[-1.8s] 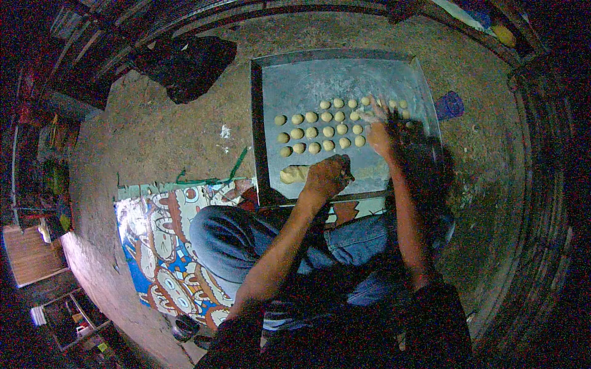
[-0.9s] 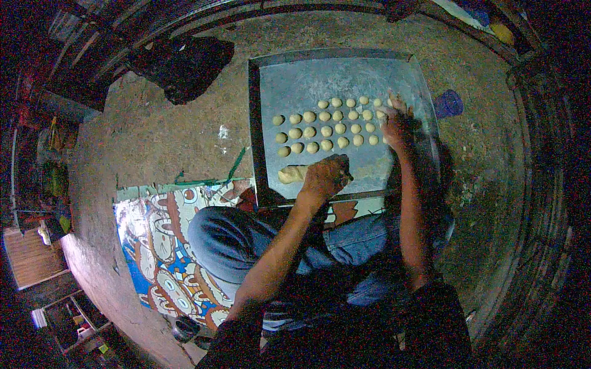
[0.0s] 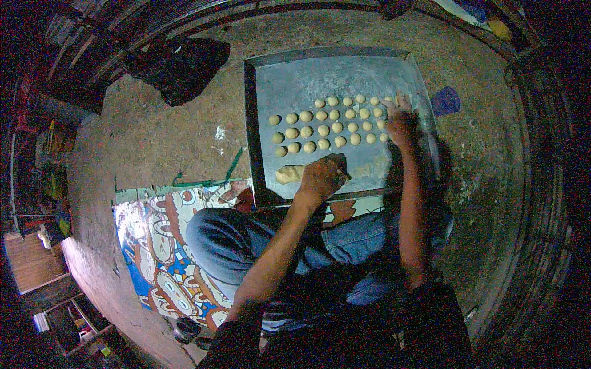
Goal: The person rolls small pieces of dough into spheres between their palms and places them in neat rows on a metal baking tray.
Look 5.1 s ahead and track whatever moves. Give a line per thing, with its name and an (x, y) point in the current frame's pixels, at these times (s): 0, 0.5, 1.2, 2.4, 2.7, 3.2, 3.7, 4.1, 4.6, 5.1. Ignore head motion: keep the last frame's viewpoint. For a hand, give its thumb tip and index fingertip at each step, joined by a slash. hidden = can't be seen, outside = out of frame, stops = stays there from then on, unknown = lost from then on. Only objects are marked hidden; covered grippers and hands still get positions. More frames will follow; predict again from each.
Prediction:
right hand: (391, 115)/(388, 102) (387, 116)/(384, 102) (393, 119)/(390, 101) (400, 116)/(400, 102) (398, 115)/(399, 102) (397, 115)/(398, 114) (402, 113)/(406, 95) (398, 121)/(401, 119) (402, 121)/(406, 122) (400, 109)/(401, 99)

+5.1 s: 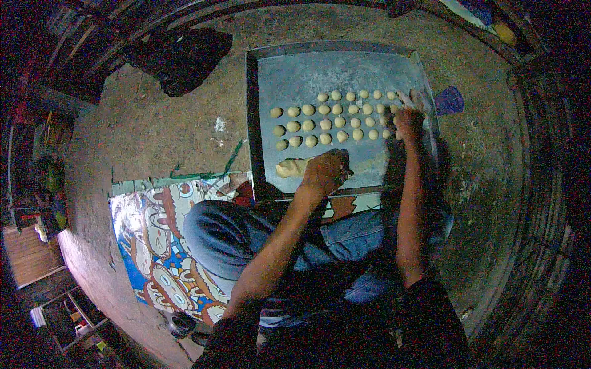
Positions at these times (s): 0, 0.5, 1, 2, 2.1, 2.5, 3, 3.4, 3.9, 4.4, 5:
small dark knife: (347, 170) (344, 168) (345, 167) hidden hidden hidden hidden (337, 159) (341, 157) (336, 152) (328, 154)
small round dough ball: hidden (396, 98) (394, 97) (411, 103) stops
left hand: (348, 173)/(343, 165) (345, 169)/(341, 163) (347, 168)/(342, 162) (314, 163)/(310, 152) (316, 163)/(311, 152) (315, 161)/(311, 152) (323, 169)/(318, 157) (322, 168)/(325, 156) (330, 168)/(332, 152) (338, 159)/(324, 148) (331, 166)/(330, 147)
right hand: (401, 106)/(403, 96) (393, 99)/(393, 96) (392, 97)/(394, 95) (329, 161)/(330, 161) (330, 160)/(332, 161) (328, 163)/(331, 165) (337, 181)/(339, 177) (395, 136)/(401, 130) (393, 120)/(391, 132) (354, 140)/(362, 139) (339, 155)/(342, 146)

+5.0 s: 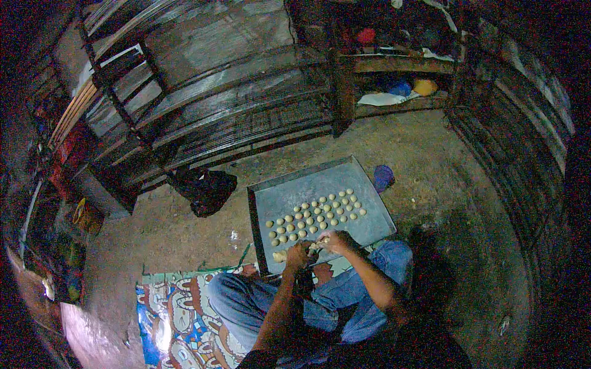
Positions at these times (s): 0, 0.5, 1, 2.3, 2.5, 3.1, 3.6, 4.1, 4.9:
small dark knife: (312, 248) (301, 257) (313, 248) (320, 246) (311, 249) (318, 244) stops
small pale piece of dough: hidden hidden (321, 243) (325, 242) (321, 242) (328, 237) (335, 234) (338, 230) (321, 235)
left hand: (316, 256)/(313, 243) (301, 259)/(300, 248) (315, 254)/(310, 239) (321, 253)/(316, 243) (317, 250)/(313, 240) (317, 245)/(314, 239) (314, 247)/(305, 243) (314, 244)/(308, 246) (316, 240)/(314, 234)
right hand: (319, 246)/(321, 240) (310, 252)/(313, 250) (318, 245)/(322, 246) (325, 236)/(326, 233) (321, 243)/(323, 240) (322, 243)/(323, 240) (331, 225)/(330, 227) (335, 223)/(336, 223) (323, 238)/(324, 234)

